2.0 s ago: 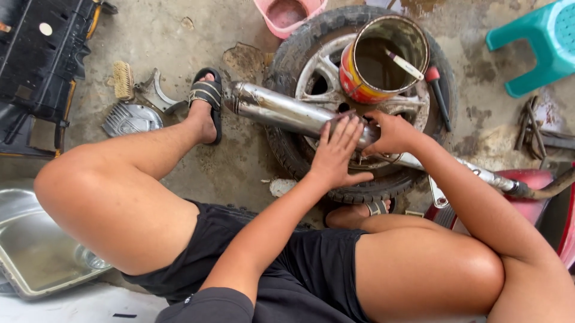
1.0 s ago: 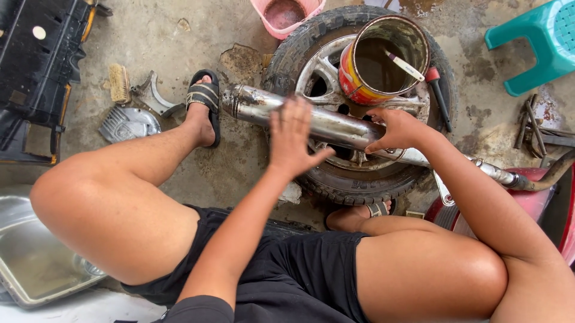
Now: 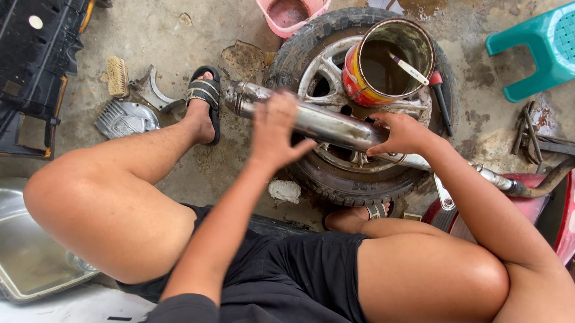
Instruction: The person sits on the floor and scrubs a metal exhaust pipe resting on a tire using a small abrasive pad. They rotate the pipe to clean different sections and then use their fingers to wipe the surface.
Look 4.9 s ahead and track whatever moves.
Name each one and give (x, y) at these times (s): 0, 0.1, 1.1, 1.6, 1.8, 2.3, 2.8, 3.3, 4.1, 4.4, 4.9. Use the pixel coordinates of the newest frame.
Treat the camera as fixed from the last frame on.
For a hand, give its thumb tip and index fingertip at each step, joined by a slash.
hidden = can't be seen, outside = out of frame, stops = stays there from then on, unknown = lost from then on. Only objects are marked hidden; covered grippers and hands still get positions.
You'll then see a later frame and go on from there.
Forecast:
chrome exhaust pipe: (368, 138) (369, 138) (367, 135) (366, 134) (366, 133) (360, 129) stops
small dark red abrasive pad: (279, 95) (264, 88) (302, 102) (330, 115) (254, 85) (252, 85) (266, 81) (289, 95) (288, 99) (301, 105) (289, 92)
left hand: (316, 141)/(299, 100) (314, 131)/(282, 90) (336, 149)/(322, 106) (358, 166)/(347, 116) (303, 129)/(275, 86) (306, 125)/(273, 84) (317, 120)/(284, 80) (326, 139)/(299, 95) (324, 137)/(303, 101) (337, 150)/(315, 110) (323, 132)/(302, 92)
right hand: (368, 153)/(372, 115) (368, 152)/(372, 114) (369, 152)/(373, 117) (371, 150)/(372, 117) (371, 149)/(373, 114) (363, 156)/(367, 116) (357, 156)/(362, 113) stops

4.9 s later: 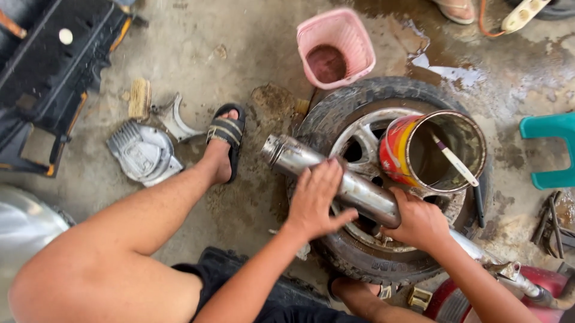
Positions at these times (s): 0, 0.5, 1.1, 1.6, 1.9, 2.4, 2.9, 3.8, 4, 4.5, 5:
small dark red abrasive pad: (329, 165) (301, 142) (315, 169) (294, 149) (293, 148) (297, 137) (301, 143) (301, 143) (297, 160) (292, 145) (296, 150)
left hand: (360, 216)/(342, 167) (339, 190)/(316, 144) (348, 223)/(333, 173) (341, 201)/(314, 151) (339, 203)/(315, 151) (348, 190)/(319, 136) (346, 197)/(316, 145) (341, 195)/(316, 147) (332, 209)/(309, 164) (327, 198)/(305, 150) (339, 206)/(313, 154)

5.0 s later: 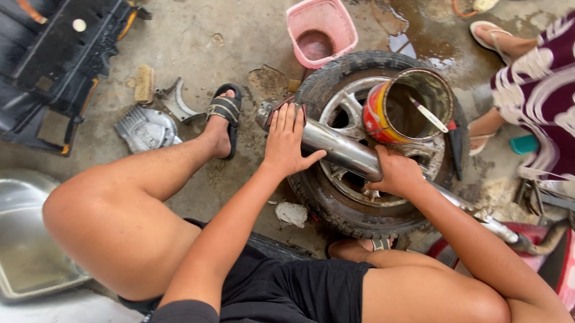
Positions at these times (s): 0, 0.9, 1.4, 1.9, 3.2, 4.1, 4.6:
chrome exhaust pipe: (373, 166) (379, 171) (380, 175) (375, 163) (382, 168) stops
small dark red abrasive pad: (286, 108) (275, 107) (277, 112) (310, 125) (283, 122) stops
left hand: (326, 156)/(300, 112) (313, 150)/(289, 112) (317, 156)/(291, 115) (348, 171)/(326, 127) (322, 169)/(293, 126) (316, 156)/(289, 124) (320, 163)/(290, 126)
right hand: (365, 189)/(376, 149) (396, 88)/(404, 104) (321, 111)/(318, 115) (345, 174)/(356, 141) (343, 178)/(353, 143) stops

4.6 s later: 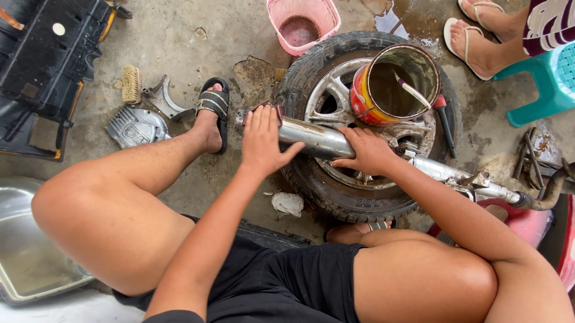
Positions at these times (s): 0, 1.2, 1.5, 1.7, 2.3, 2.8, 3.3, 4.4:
small dark red abrasive pad: (265, 109) (305, 128) (273, 108) (294, 118) (288, 110) (258, 97) (280, 102) (317, 113)
left hand: (306, 148)/(274, 113) (340, 176)/(319, 131) (315, 152)/(286, 110) (323, 165)/(306, 122) (323, 160)/(302, 113) (297, 141)/(267, 96) (310, 147)/(290, 103) (343, 164)/(328, 115)
right hand: (333, 162)/(339, 128) (338, 167)/(349, 130) (337, 166)/(349, 130) (337, 164)/(350, 128) stops

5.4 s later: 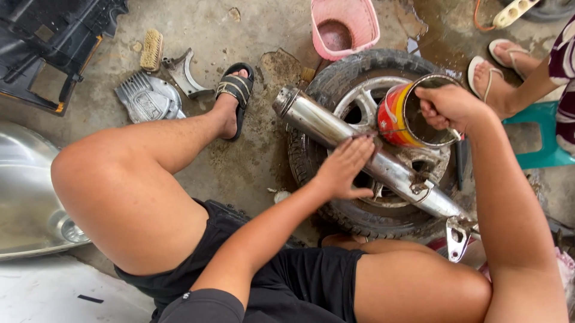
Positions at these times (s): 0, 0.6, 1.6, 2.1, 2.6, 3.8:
chrome exhaust pipe: (390, 173) (391, 175) (389, 167) (388, 163) (407, 180) (407, 199)
small dark red abrasive pad: (361, 138) (346, 135) (308, 112) (306, 97) (304, 119) (295, 169)
left hand: (376, 194)/(373, 145) (360, 189)/(355, 142) (339, 161)/(319, 114) (326, 126)/(315, 102) (305, 106)/(293, 78) (286, 138)/(284, 145)
right hand: (416, 90)/(431, 109) (380, 89)/(374, 102) (361, 177)/(377, 142) (361, 177)/(378, 141) (308, 145)/(307, 125) (278, 191)/(298, 149)

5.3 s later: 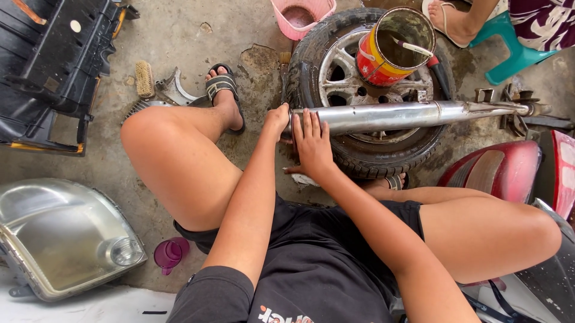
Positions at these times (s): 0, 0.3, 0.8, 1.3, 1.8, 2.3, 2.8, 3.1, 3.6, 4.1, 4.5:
small dark red abrasive pad: (297, 125) (294, 115) (301, 129) (297, 121) (292, 112) (305, 128) (299, 124) stops
left hand: (290, 102)/(288, 116) (296, 93)/(292, 115) (278, 94)/(281, 112) (292, 97)/(294, 111) (287, 92)/(284, 107) (284, 102)/(285, 112) stops
right hand: (287, 174)/(296, 117) (281, 154)/(291, 101) (286, 179)/(296, 123) (286, 167)/(294, 109) (285, 142)/(290, 96) (293, 176)/(296, 125) (293, 158)/(297, 110) (296, 164)/(297, 113) (291, 160)/(295, 109) (296, 172)/(298, 116) (293, 169)/(298, 116)

